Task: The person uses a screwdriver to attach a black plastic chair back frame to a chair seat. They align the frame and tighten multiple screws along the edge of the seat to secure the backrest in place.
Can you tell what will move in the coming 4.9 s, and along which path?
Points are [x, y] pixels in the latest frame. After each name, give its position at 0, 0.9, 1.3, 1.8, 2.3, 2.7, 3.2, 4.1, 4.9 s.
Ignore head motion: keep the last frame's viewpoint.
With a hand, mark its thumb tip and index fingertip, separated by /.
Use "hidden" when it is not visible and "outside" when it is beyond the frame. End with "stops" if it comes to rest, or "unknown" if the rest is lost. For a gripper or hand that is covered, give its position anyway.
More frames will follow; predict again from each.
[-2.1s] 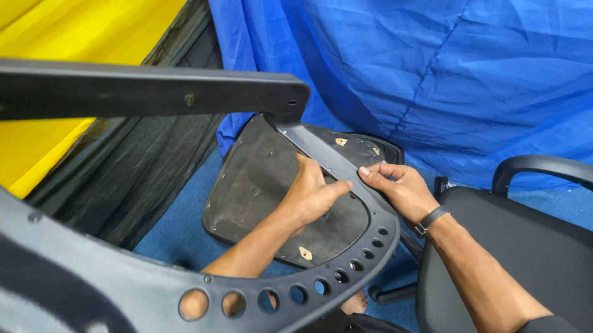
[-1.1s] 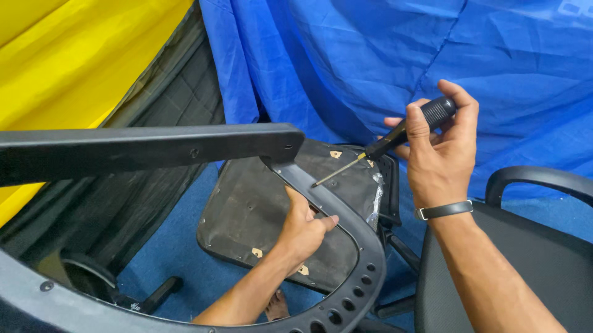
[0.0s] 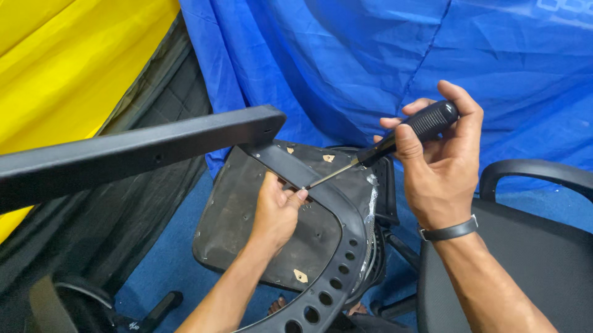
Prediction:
black plastic chair back frame: [285, 166] [288, 166] [294, 164] [292, 155] [299, 131] [287, 142] [295, 144] [271, 185] [265, 182]
black-handled screwdriver: [391, 142] [373, 139] [384, 144] [361, 187] [362, 191] [358, 217] [367, 218] [382, 164] [376, 146]
left hand: [305, 193]/[294, 160] [305, 193]/[285, 148] [308, 191]/[299, 152] [314, 170]/[302, 139] [304, 121]/[311, 134] [320, 161]/[281, 123] [289, 141]/[302, 138] [245, 157]/[273, 170] [231, 156]/[262, 170]
right hand: [396, 127]/[440, 86] [368, 134]/[412, 86] [394, 124]/[438, 88] [326, 172]/[333, 151] [331, 173]/[336, 181] [319, 181]/[323, 191] [326, 187]/[332, 196] [371, 158]/[371, 111] [374, 136]/[415, 88]

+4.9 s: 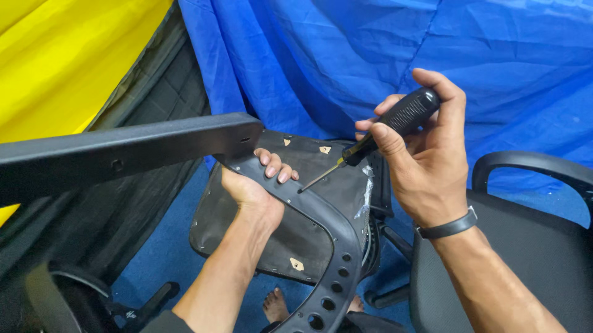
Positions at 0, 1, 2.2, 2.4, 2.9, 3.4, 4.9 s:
black plastic chair back frame: [264, 176] [261, 167] [249, 163] [252, 163] [252, 167] [253, 176] [255, 183]
black-handled screwdriver: [375, 139] [371, 145] [364, 149] [365, 150] [359, 148] [356, 152] [347, 158]
left hand: [230, 149]/[261, 163] [217, 132]/[260, 150] [204, 133]/[246, 148] [204, 133]/[251, 149] [204, 139]/[248, 153] [210, 150]/[251, 163] [222, 157]/[253, 171]
right hand: [373, 128]/[415, 80] [370, 135]/[422, 80] [365, 125]/[417, 117] [362, 124]/[418, 115] [364, 138]/[395, 103] [362, 135]/[381, 102] [365, 143]/[378, 107]

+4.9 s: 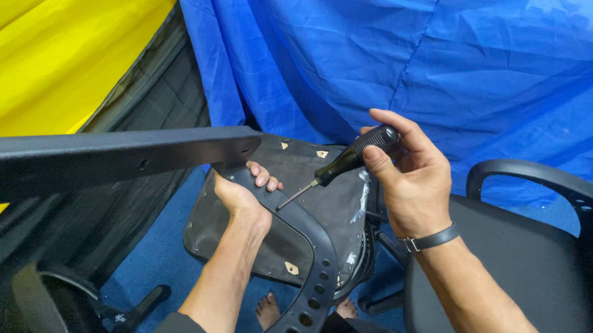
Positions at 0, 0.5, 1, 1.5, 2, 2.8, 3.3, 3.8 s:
right hand: [362, 149]/[376, 112] [354, 144]/[366, 110] [359, 145]/[369, 110] [363, 150]/[390, 93] [353, 144]/[370, 100] [364, 150]/[372, 114] [356, 147]/[370, 110] [362, 138]/[372, 109]

